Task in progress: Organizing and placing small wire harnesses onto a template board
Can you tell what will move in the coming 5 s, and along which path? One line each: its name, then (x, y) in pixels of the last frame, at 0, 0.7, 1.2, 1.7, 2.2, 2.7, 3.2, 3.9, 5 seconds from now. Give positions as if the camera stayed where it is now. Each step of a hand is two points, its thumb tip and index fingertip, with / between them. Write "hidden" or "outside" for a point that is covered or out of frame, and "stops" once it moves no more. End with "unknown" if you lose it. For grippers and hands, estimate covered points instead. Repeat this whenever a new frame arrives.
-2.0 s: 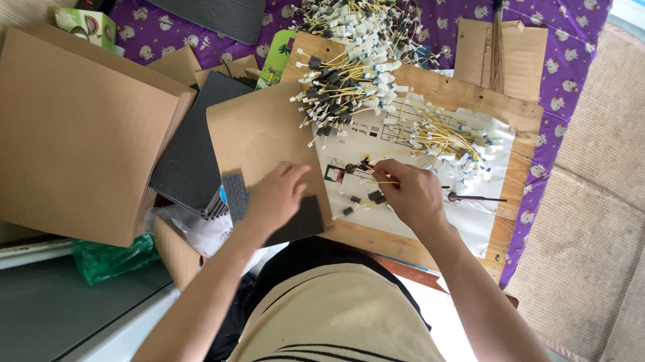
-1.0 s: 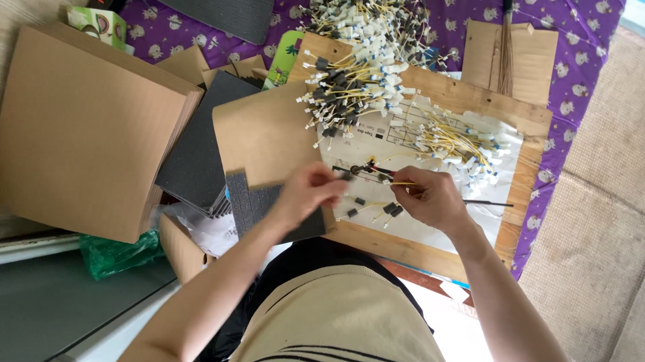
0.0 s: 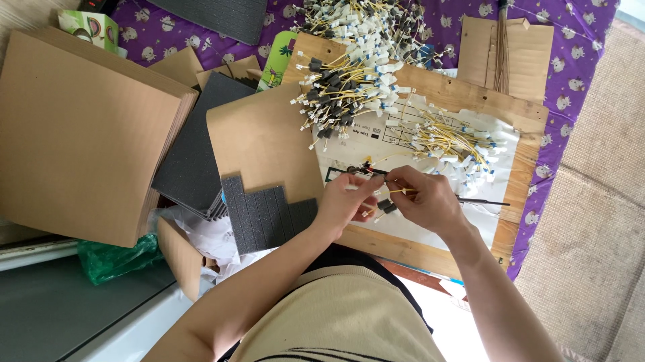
small bunch of yellow wire harnesses: (405, 191) (410, 203) (409, 202) (408, 203) (405, 199) (398, 206) (386, 186) (393, 187) (396, 190)
small dark foam strip: (378, 178) (386, 172) (380, 192) (377, 185) (375, 196) hidden hidden hidden hidden
small dark foam strip: hidden hidden hidden hidden hidden hidden hidden (234, 189) (377, 181)
left hand: (384, 178)/(369, 187) (378, 192)/(383, 173) (383, 200)/(379, 183) (353, 163)/(368, 150) (383, 206)/(387, 166) (379, 196)/(385, 188) (358, 161)/(359, 162) (240, 199)/(233, 186) (377, 186)/(370, 184)
right hand: (392, 187)/(389, 181) (400, 189)/(396, 187) (397, 193)/(394, 193) (395, 195)/(391, 196) (389, 202)/(384, 197) (382, 207)/(377, 200) (382, 175)/(379, 173) (386, 182)/(380, 172) (389, 186)/(381, 170)

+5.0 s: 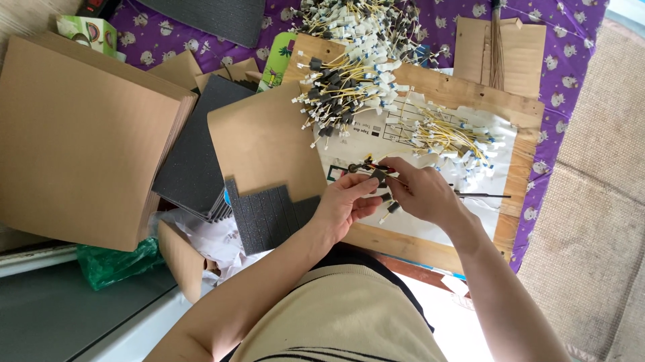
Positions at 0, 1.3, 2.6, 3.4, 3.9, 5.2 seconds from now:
small bunch of yellow wire harnesses: (397, 185) (399, 186) (404, 194) (408, 199) (411, 198) (380, 211)
left hand: (378, 181)/(371, 180) (381, 173)/(372, 179) (377, 180)/(382, 196) (381, 197)/(375, 168) (354, 159)/(372, 151) (368, 213)/(369, 199)
right hand: (390, 181)/(382, 166) (394, 182)/(384, 166) (397, 187)/(395, 186) (391, 196)/(390, 200) (394, 195)/(392, 198) (387, 209)/(376, 197)

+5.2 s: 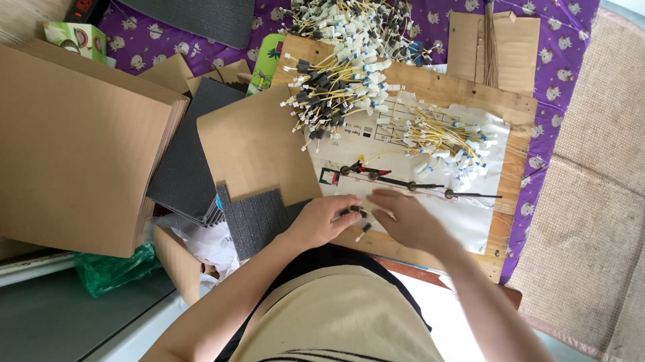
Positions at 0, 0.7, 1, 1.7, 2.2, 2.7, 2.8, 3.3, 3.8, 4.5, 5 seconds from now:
small bunch of yellow wire harnesses: hidden hidden (442, 128) (562, 87) (542, 104) (463, 143) (502, 138) (444, 163) (399, 194) (405, 169) (403, 173)
left hand: (359, 216)/(361, 202) (343, 205)/(346, 190) (350, 204)/(353, 191) (358, 202)/(362, 197) (424, 165)/(409, 176) (399, 163)/(392, 183) (367, 139)/(375, 160) (385, 172)/(391, 200) (395, 201)/(396, 246) (236, 205)/(242, 182) (230, 209)/(230, 189)
right hand: (379, 211)/(368, 199) (444, 132)/(446, 129) (451, 127)/(446, 124) (557, 75)/(541, 80) (541, 91)/(533, 91) (490, 118)/(479, 112) (567, 112)/(559, 102) (451, 146)/(429, 134) (377, 187)/(376, 182) (387, 170)/(389, 172) (393, 182)/(395, 169)

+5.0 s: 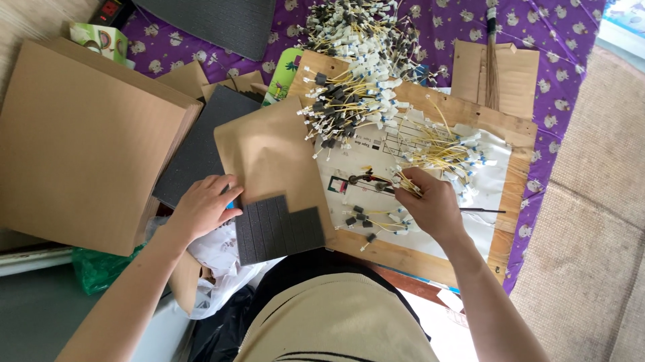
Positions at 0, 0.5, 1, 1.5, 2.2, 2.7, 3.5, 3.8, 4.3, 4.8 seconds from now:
brown backing sheet with dark foam strips: (272, 177) (273, 177) (274, 182) (274, 183) (265, 177) (272, 183) (262, 178) stops
small dark foam strip: hidden hidden hidden hidden hidden hidden (299, 189) (297, 180) (296, 171) (300, 169)
left hand: (238, 210)/(239, 191) (265, 212)/(271, 201) (241, 219)/(246, 198) (240, 220)/(240, 208) (245, 220)/(229, 215) (242, 222)/(223, 224) (301, 211)/(291, 194) (290, 199)/(289, 184) (286, 195)/(285, 177) (286, 194)/(290, 173)

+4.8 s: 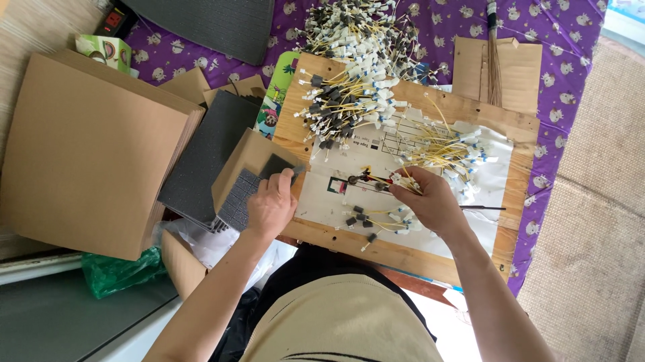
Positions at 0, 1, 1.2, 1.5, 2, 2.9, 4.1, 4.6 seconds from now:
brown backing sheet with dark foam strips: (256, 179) (224, 147) (195, 73) (272, 40) (290, 140) stops
small bunch of yellow wire harnesses: (407, 181) (408, 182) (409, 183) (409, 181) (407, 182) (407, 184) (424, 179) (427, 188)
small dark foam strip: (298, 170) hidden hidden hidden (326, 228) (382, 189) (388, 176) (386, 184)
left hand: (285, 195)/(289, 175) (234, 152)/(219, 139) (132, 87)/(97, 57) (278, 123)/(278, 121) (304, 239)/(317, 224) (382, 198)/(374, 200) (373, 164)/(392, 169) (379, 186)/(377, 168)

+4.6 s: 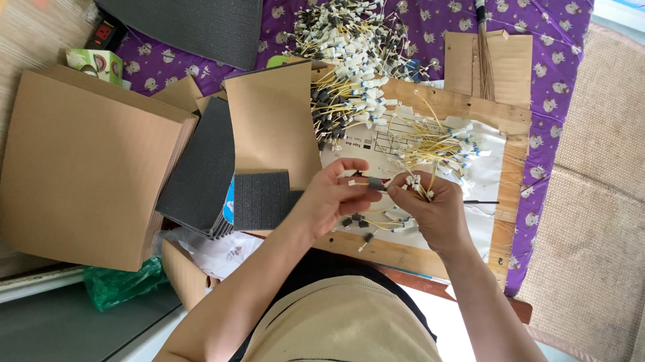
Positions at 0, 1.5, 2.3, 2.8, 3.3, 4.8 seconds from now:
brown backing sheet with dark foam strips: (274, 147) (276, 149) (286, 156) (281, 154) stops
small bunch of yellow wire harnesses: (416, 186) (392, 176) (384, 180) (378, 174) (394, 171) (395, 175)
small dark foam strip: hidden hidden (289, 198) (349, 147) (331, 152) (370, 184)
left hand: (368, 187)/(366, 169) (278, 194)/(288, 171) (299, 205)/(287, 193) (365, 175)/(343, 157) (351, 171)/(327, 158) (374, 178)/(363, 187)
right hand: (388, 188)/(393, 187) (378, 180)/(379, 173) (373, 186)/(371, 186) (362, 175)/(369, 197) (372, 179)/(377, 174) (376, 183)/(379, 176)

